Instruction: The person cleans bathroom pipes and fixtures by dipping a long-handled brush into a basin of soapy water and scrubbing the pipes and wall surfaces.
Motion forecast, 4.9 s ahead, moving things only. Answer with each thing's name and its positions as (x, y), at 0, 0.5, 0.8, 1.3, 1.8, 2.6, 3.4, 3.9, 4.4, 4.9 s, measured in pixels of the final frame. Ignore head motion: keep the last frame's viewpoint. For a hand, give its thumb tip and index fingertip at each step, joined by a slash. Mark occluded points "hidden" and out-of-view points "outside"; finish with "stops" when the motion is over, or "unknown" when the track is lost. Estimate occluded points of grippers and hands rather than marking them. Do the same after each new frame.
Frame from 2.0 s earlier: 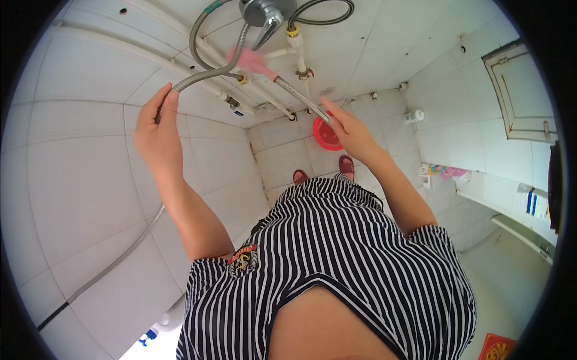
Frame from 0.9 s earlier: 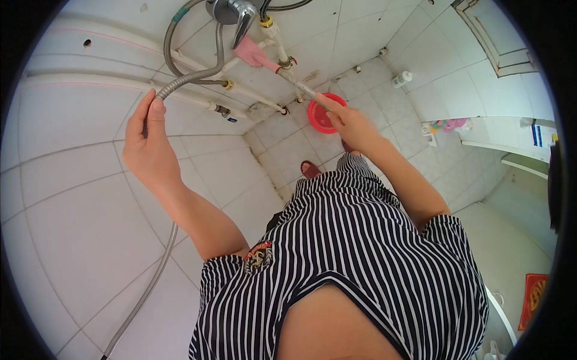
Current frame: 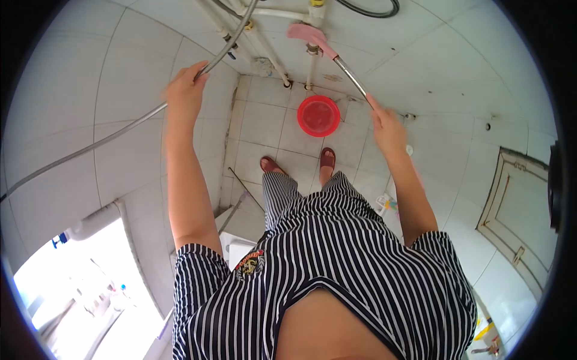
pink long-handled scrub brush: (361, 89) (332, 126) (333, 127) (333, 120) (334, 125) (267, 92) (243, 80) (247, 77) (245, 78) (249, 72)
flexible metal shower hose: (195, 78) (209, 94) stops
left hand: (206, 74)/(206, 63) (197, 103)/(198, 89) (264, 148)/(268, 144) (287, 135)/(290, 133) (256, 100)/(256, 95) (201, 114)/(201, 109) (196, 119)/(196, 114) (196, 121)/(195, 116) (196, 124)/(195, 119) (196, 127)/(196, 121)
right hand: (374, 116)/(367, 97) (340, 136)/(338, 124) (340, 131)/(338, 127) (344, 126)/(339, 121) (341, 134)/(338, 126) (267, 103)/(273, 90) (240, 81)/(244, 83) (243, 82)/(246, 79) (240, 80)/(243, 82) (245, 75)/(250, 76)

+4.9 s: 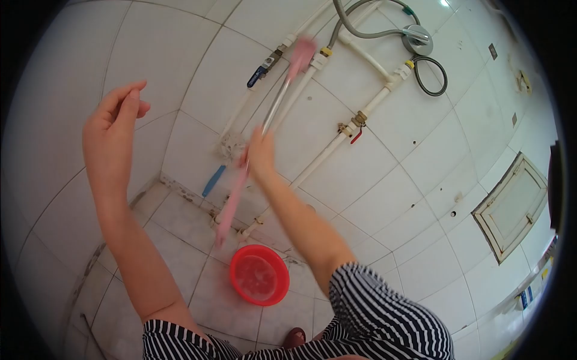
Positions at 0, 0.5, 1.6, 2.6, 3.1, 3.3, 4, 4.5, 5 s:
pink long-handled scrub brush: (269, 121) (268, 125) (268, 176) (262, 226) (277, 226) (307, 180) (269, 235) (269, 239) (276, 232)
left hand: (135, 90)/(144, 85) (144, 91)/(150, 85) (160, 96)/(160, 88) (186, 113)/(187, 106) (189, 111)/(190, 105) (192, 111)/(192, 103) (196, 113)/(189, 100) (207, 121)/(203, 105) (209, 125)/(209, 109)
right hand: (259, 123)/(254, 134) (259, 128)/(251, 142) (265, 183)/(256, 198) (261, 233)/(254, 249) (276, 229)/(268, 245) (306, 189)/(291, 204) (269, 235)/(259, 248) (271, 240)/(264, 255) (275, 240)/(269, 255)

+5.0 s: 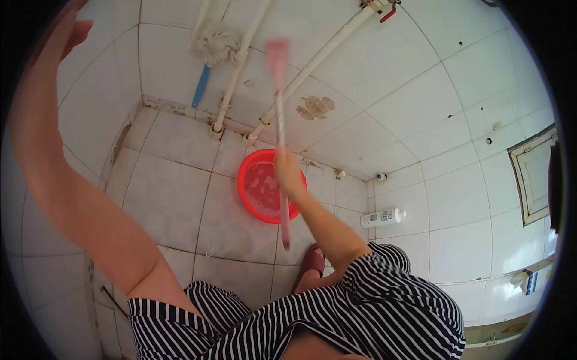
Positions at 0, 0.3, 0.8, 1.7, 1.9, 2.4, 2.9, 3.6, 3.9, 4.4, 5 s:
pink long-handled scrub brush: (281, 137) (313, 160) (302, 167) (405, 90) (390, 95) (391, 95) (384, 100) (327, 143) (379, 105) (326, 127) (324, 129)
right hand: (281, 148)/(275, 167) (313, 168)/(300, 188) (309, 172)/(302, 197) (403, 112)/(409, 88) (388, 119)/(392, 98) (388, 117)/(390, 97) (385, 120)/(386, 101) (348, 152)/(338, 139) (378, 120)/(381, 103) (335, 148)/(328, 132) (343, 138)/(339, 122)

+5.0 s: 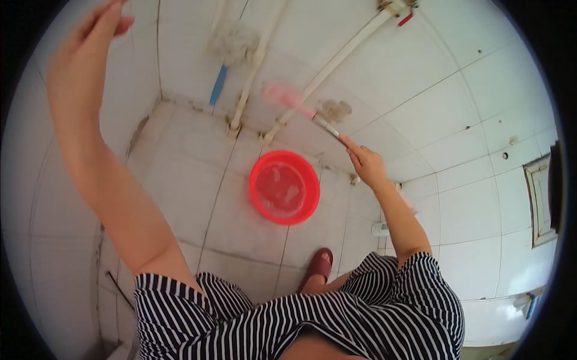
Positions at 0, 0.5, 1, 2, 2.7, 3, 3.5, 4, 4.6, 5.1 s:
pink long-handled scrub brush: (337, 135) (324, 195) (344, 182) (162, 44) (153, 52) hidden outside (153, 88) (157, 64) outside
left hand: (110, 7)/outside (94, 38)/(104, 29) (99, 25)/(110, 18) (154, 73)/(148, 57) (144, 72)/(143, 60) unknown
right hand: (356, 145)/(352, 129) (335, 201)/(328, 192) (354, 189)/(346, 177) (245, 123)/(233, 88) (330, 165)/(325, 153) (334, 164)/(329, 152) (336, 169)/(331, 156) (327, 172)/(321, 159) (326, 167)/(320, 153) unknown

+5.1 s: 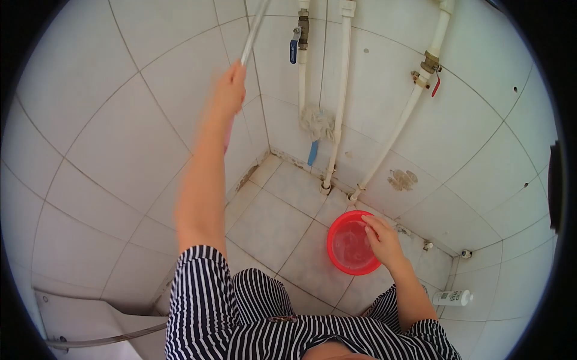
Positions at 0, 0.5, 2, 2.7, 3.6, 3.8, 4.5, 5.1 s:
pink long-handled scrub brush: (246, 54) (244, 95) outside outside (304, 144) (293, 150) (307, 46) (322, 189)
left hand: (245, 67)/(243, 65) (239, 108)/(240, 107) outside/(231, 6) outside/(245, 4) (300, 174)/(294, 158) (293, 178)/(288, 164) (309, 60)/(309, 79) (321, 211)/(319, 202)

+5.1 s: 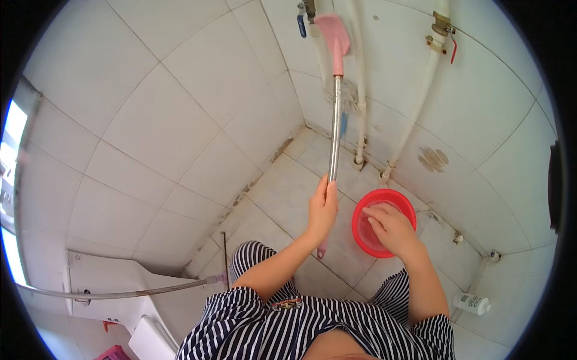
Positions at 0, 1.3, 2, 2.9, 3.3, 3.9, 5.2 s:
pink long-handled scrub brush: (334, 160) (339, 227) (398, 245) (390, 256) (388, 247) (318, 118) (320, 153)
left hand: (331, 182)/(333, 173) (320, 229)/(327, 228) (326, 263)/(334, 263) (328, 263)/(337, 263) (328, 261)/(336, 261) (322, 260)/(330, 260) (321, 261)/(330, 262)
right hand: (373, 221)/(367, 211) (339, 227)/(340, 228) (395, 250)/(387, 254) (389, 261)/(388, 266) (382, 260)/(389, 255) (316, 127)/(320, 109) (319, 155)/(324, 143)

